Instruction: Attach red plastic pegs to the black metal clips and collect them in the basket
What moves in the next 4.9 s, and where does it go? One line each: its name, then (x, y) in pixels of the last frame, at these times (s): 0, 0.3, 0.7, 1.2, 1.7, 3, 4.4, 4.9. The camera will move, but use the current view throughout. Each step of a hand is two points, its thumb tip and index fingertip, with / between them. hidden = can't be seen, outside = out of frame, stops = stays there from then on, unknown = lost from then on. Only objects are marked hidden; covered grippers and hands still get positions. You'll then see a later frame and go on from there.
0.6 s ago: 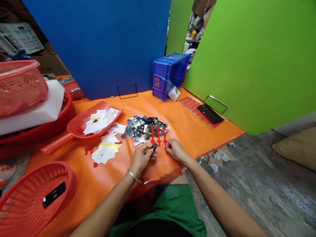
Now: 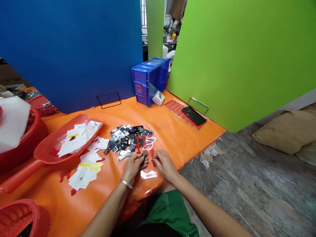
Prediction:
clear plastic sheet with red tabs: (146, 165) (149, 181) (146, 167) (143, 165) (143, 165) (143, 167) (140, 170) (140, 170)
black metal clip: (144, 154) (144, 155) (140, 169) (133, 174) (133, 174) (132, 175) (129, 178) (23, 210)
red plastic tab: (153, 157) (156, 157) (143, 166) (131, 178) (130, 179) (130, 176) hidden (28, 204)
left hand: (147, 156)/(145, 157) (146, 156)/(146, 156) (141, 175)/(140, 167) (133, 182)/(134, 173) (133, 183)/(134, 172) (132, 179)/(133, 175) (126, 184)/(130, 182) (26, 214)/(27, 209)
right hand: (156, 159)/(155, 161) (159, 155)/(159, 156) (142, 166)/(147, 164) (132, 175)/(135, 173) (131, 175)/(135, 173) (132, 176)/(133, 176) (124, 180)/(128, 183) (127, 164)/(126, 166)

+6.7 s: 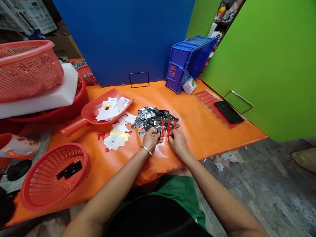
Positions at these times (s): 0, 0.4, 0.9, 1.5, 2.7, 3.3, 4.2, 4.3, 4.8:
black metal clip: (159, 132) (160, 133) (159, 147) (158, 148) (159, 148) (159, 148) (83, 148) (63, 157) (67, 166)
red plastic tab: (169, 132) (173, 134) (161, 147) (160, 147) (159, 146) (159, 147) (86, 145) hidden hidden
left hand: (162, 133)/(158, 132) (162, 136)/(160, 133) (161, 153)/(160, 148) (159, 154)/(159, 148) (159, 150)/(159, 149) (160, 151)/(160, 150) (80, 152)/(83, 147) (61, 158)/(64, 155) (117, 146)/(125, 149)
right hand: (172, 136)/(170, 137) (173, 135)/(176, 136) (160, 148)/(164, 148) (159, 148)/(163, 148) (162, 145)/(162, 147) (161, 146)/(164, 140) (155, 144)/(154, 147) (152, 141)/(150, 144) (143, 136)/(142, 140)

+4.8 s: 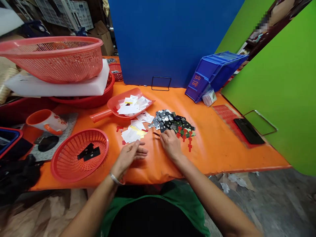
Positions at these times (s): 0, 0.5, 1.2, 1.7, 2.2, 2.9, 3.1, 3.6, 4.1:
black metal clip: (157, 134) (166, 148) (169, 140) (170, 139) (170, 150) stops
red plastic tab: hidden (178, 141) (178, 140) (182, 141) (174, 149) stops
left hand: (140, 140)/(144, 144) (168, 147)/(167, 145) (171, 139)/(170, 138) (173, 142)/(172, 138) (172, 156)/(173, 150) (172, 156)/(173, 150) (172, 155)/(173, 149) (173, 153)/(173, 149) (173, 152)/(172, 149)
right hand: (161, 136)/(159, 140) (181, 141)/(180, 141) (180, 143)/(179, 144) (183, 141)/(186, 142) (174, 150)/(177, 150) (172, 151)/(175, 151) (172, 151)/(175, 151) (175, 149)/(175, 150) (174, 148)/(175, 149)

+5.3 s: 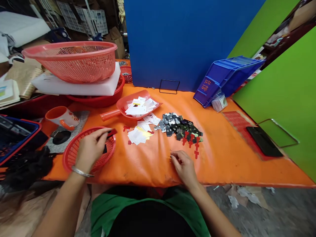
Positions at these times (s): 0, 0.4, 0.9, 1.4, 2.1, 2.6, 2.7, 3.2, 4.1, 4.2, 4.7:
black metal clip: hidden hidden (157, 128) (154, 146) (161, 153) (169, 148) (176, 148) (191, 143) (187, 150) (183, 156) (178, 159)
red plastic tab: (197, 153) (197, 153) (197, 153) (197, 153) (197, 153) (199, 152) (198, 152) (198, 151) (196, 155) (191, 157) (181, 159)
left hand: (109, 134)/(111, 130) (132, 148)/(135, 146) (152, 153)/(154, 155) (157, 148)/(157, 146) (159, 154)/(160, 154) (168, 148)/(167, 150) (176, 148)/(174, 150) (190, 145)/(188, 145) (187, 155)/(187, 150) (183, 161)/(184, 156) (178, 165)/(180, 160)
right hand: (173, 155)/(171, 156) (162, 133)/(160, 133) (162, 127)/(160, 127) (160, 147)/(159, 146) (167, 159)/(161, 151) (198, 152)/(196, 152) (201, 152)/(198, 153) (199, 152)/(198, 153) (196, 154)/(200, 155) (190, 157)/(193, 158) (181, 160)/(183, 160)

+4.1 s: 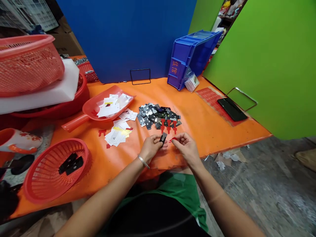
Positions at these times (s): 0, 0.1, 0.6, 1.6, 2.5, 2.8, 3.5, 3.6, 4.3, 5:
black metal clip: (163, 138) (161, 145) (159, 148) (159, 148) (159, 149) (159, 149) (159, 150) (148, 145) (71, 162) (71, 162)
red plastic tab: (171, 141) (166, 144) (159, 149) (158, 148) (157, 147) (157, 147) (157, 146) (143, 142) hidden hidden
left hand: (165, 143)/(165, 138) (163, 149)/(163, 144) (159, 154)/(161, 149) (160, 153)/(161, 149) (160, 150)/(160, 149) (161, 150)/(160, 149) (157, 148)/(159, 147) (144, 144)/(147, 142) (97, 146)/(101, 143) (147, 144)/(149, 145)
right hand: (172, 139)/(176, 139) (167, 144)/(170, 144) (161, 149)/(163, 148) (160, 149)/(162, 148) (161, 145)/(161, 146) (160, 145)/(162, 146) (162, 141)/(163, 150) (160, 145)/(160, 150) (146, 126)/(149, 127) (155, 146)/(152, 141)

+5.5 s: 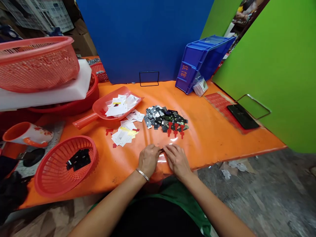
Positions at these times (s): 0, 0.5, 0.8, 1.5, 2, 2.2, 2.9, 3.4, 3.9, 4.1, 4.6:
black metal clip: (161, 150) (162, 150) (162, 150) (162, 130) (162, 130) (162, 130) (162, 147) (161, 149) stops
red plastic tab: hidden hidden hidden (170, 128) (170, 129) (170, 130) (166, 147) (163, 149) stops
left hand: (162, 150)/(161, 152) (162, 150)/(160, 152) (161, 150)/(160, 152) (163, 129)/(161, 130) (162, 129)/(161, 130) (163, 129)/(161, 130) (163, 153)/(162, 147) (162, 155)/(163, 149) (163, 155)/(162, 150) (163, 154)/(163, 149) (163, 152)/(162, 150)
right hand: (166, 154)/(161, 147) (168, 155)/(163, 146) (167, 155)/(162, 148) (171, 132)/(170, 133) (170, 133)/(168, 132) (171, 133)/(171, 133) (165, 148)/(170, 148) (163, 150)/(167, 149) stops

